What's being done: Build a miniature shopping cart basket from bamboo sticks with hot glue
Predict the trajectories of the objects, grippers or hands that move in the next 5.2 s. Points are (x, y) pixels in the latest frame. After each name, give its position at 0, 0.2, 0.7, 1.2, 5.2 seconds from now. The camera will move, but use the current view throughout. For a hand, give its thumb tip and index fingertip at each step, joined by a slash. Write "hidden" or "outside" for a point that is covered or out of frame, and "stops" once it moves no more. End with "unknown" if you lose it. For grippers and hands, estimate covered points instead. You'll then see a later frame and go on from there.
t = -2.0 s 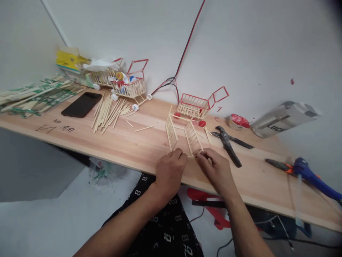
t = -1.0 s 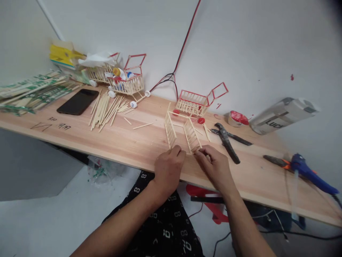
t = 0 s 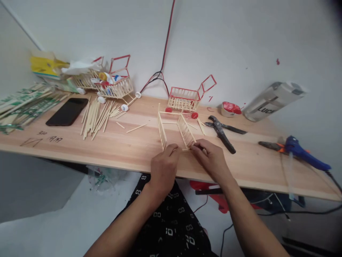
blue hot glue gun: (300, 151) (300, 151) (300, 151) (300, 151) (279, 155)
left hand: (177, 154)/(182, 149) (172, 161)/(181, 156) (161, 153)/(164, 150) (163, 149)/(163, 152) (161, 103)/(161, 101)
right hand: (192, 147)/(192, 150) (193, 147)/(192, 149) (193, 146)/(192, 149) (193, 146)/(192, 149) (256, 160)/(252, 157)

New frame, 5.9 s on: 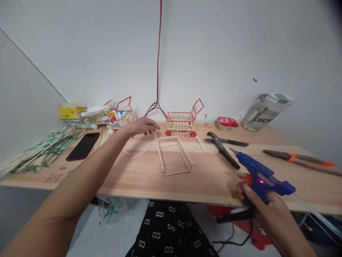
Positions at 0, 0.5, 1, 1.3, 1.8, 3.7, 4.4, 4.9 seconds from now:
bamboo stick basket frame: (174, 154) (173, 155) (169, 164) (167, 170) (157, 178) (145, 178) stops
blue hot glue gun: (263, 171) (251, 173) (251, 170) (253, 171) (247, 169) (314, 157) (313, 163) (313, 163)
left hand: (156, 132)/(160, 132) (159, 148)/(157, 148) (150, 157)/(147, 158) (144, 170)/(142, 171) (133, 187)/(132, 187) (120, 186)/(117, 183) (116, 186)/(116, 184) (116, 184)/(116, 182)

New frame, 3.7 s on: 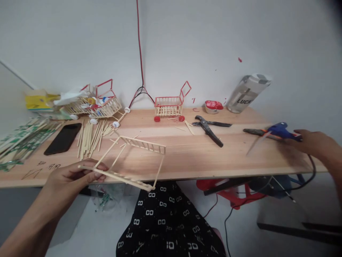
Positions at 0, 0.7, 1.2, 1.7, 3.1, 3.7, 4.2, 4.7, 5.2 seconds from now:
bamboo stick basket frame: (133, 163) (133, 164) (133, 161) (126, 161) (120, 171) (122, 165) (134, 159) (145, 147) (148, 145)
left hand: (106, 172)/(103, 170) (102, 173)/(102, 171) (101, 171)/(102, 170) (95, 170)/(95, 166) (88, 175)/(88, 172) (91, 174)/(90, 171) (106, 170)/(105, 168) (124, 167)/(122, 170) (134, 168)/(132, 169)
right hand: (281, 138)/(292, 133) (174, 154)/(165, 149) (174, 147)/(172, 151) (177, 153)/(177, 153) (182, 140)/(186, 147) (161, 159)/(158, 156) (166, 151)/(168, 156) (170, 138)/(171, 143) (170, 134)/(167, 138)

